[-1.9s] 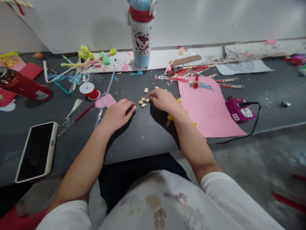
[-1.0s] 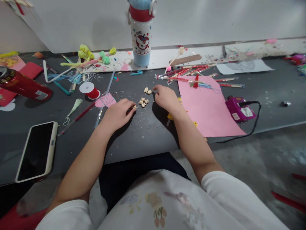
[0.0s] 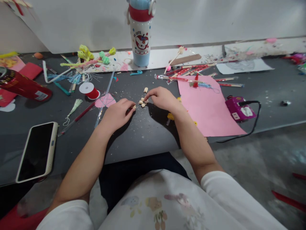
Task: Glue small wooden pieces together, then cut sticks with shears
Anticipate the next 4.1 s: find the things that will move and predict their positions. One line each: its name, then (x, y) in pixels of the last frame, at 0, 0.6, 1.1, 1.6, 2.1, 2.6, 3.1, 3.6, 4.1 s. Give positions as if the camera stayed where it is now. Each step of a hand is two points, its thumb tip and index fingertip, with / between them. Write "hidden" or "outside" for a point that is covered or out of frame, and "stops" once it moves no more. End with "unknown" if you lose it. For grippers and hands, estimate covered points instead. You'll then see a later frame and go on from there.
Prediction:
small wooden piece: hidden hidden hidden hidden (163, 97) (163, 97) (163, 97) (158, 100) hidden
small wooden piece: hidden hidden hidden hidden (166, 94) (165, 94) (165, 94) (159, 96) hidden
right hand: (154, 97)/(144, 100) (152, 98)/(142, 100) (152, 98)/(142, 99) (156, 95)/(146, 96) (174, 91)/(167, 87) (170, 94)/(162, 93) (172, 94)/(167, 94) (166, 98)/(160, 99) (147, 105)/(145, 107)

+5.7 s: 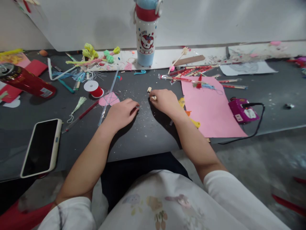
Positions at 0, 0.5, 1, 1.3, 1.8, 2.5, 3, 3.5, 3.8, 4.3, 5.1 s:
short thin wooden stick: hidden (126, 104) (126, 104) (126, 104) (126, 104) (128, 103) (129, 106) (134, 107) (134, 106) (137, 106) (140, 102)
left hand: (137, 109)/(138, 107) (140, 113)/(139, 115) (140, 114)/(137, 115) (120, 103)/(119, 104) (125, 106)/(123, 108) (129, 105)/(127, 107) (128, 107)/(126, 108) (134, 109)/(133, 109) (132, 108)/(131, 108) (135, 109)/(133, 108) (138, 106)/(135, 108)
right hand: (153, 98)/(150, 97) (150, 95)/(152, 100) (149, 95)/(152, 101) (149, 96)/(152, 101) (149, 96)/(152, 101) (148, 96)/(151, 102) (147, 98)/(149, 101) (141, 105)/(140, 106) (144, 107)/(142, 106) (141, 105)/(141, 106) (145, 100)/(143, 101)

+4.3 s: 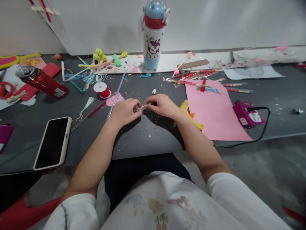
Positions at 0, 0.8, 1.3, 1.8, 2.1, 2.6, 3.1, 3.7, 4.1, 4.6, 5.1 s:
yellow hot glue gun: (187, 112) (187, 112) (187, 112) (185, 114) (185, 113) (202, 95) (197, 109) (197, 109) (198, 112) (200, 114) (200, 114)
right hand: (146, 106)/(145, 107) (150, 102)/(148, 102) (187, 95)/(185, 98) (184, 121)/(191, 114) (187, 119)/(191, 114) (201, 104)/(199, 101) (198, 114)/(205, 112) (193, 112)/(193, 113) (171, 104)/(172, 105) (149, 103)/(151, 103) (146, 98)/(148, 99)

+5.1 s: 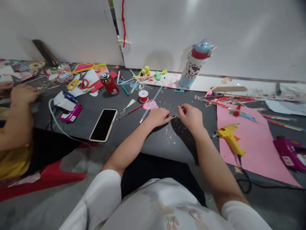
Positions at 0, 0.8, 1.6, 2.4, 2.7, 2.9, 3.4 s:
left hand: (172, 117)/(167, 117) (115, 103)/(113, 102) (111, 104)/(108, 104) (133, 108)/(131, 107) (140, 110)/(139, 110) (134, 108)/(132, 108) (110, 105)/(109, 107)

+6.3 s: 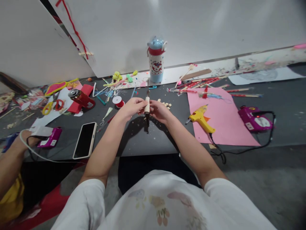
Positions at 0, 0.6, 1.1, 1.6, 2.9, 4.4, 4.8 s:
short thin wooden stick: (148, 117) (148, 117) (150, 114) (137, 103) (129, 95) stops
shears with red and taped handles: (148, 103) (161, 96) (160, 95) hidden (138, 110) (138, 104) (138, 104)
left hand: (149, 103)/(146, 108) (148, 105)/(145, 109) (148, 116)/(146, 117) (137, 106)/(135, 107) (128, 96)/(127, 96) (131, 98)/(133, 100) (132, 97)/(132, 99)
right hand: (147, 105)/(144, 104) (157, 100)/(158, 93) (156, 97)/(157, 94) unknown

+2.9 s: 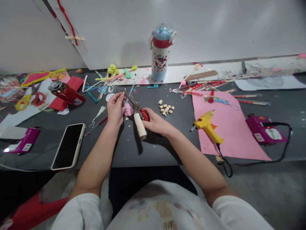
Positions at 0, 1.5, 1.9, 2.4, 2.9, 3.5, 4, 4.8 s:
shears with red and taped handles: (137, 113) (138, 107) (138, 106) (139, 106) (138, 106) (138, 107) (137, 107) (135, 106)
left hand: (125, 95)/(124, 94) (129, 97)/(131, 100) (130, 96)/(130, 98) (131, 96)/(132, 98) (133, 97)/(133, 97) (134, 101)/(133, 98) (134, 101)/(133, 99) (129, 100)/(129, 97)
right hand: (135, 124)/(138, 113) (143, 108)/(143, 111) (144, 108)/(141, 110) (146, 107)/(143, 109) (146, 107)/(143, 109) (144, 109)/(141, 110) (146, 111)/(146, 110) (144, 110)/(140, 113)

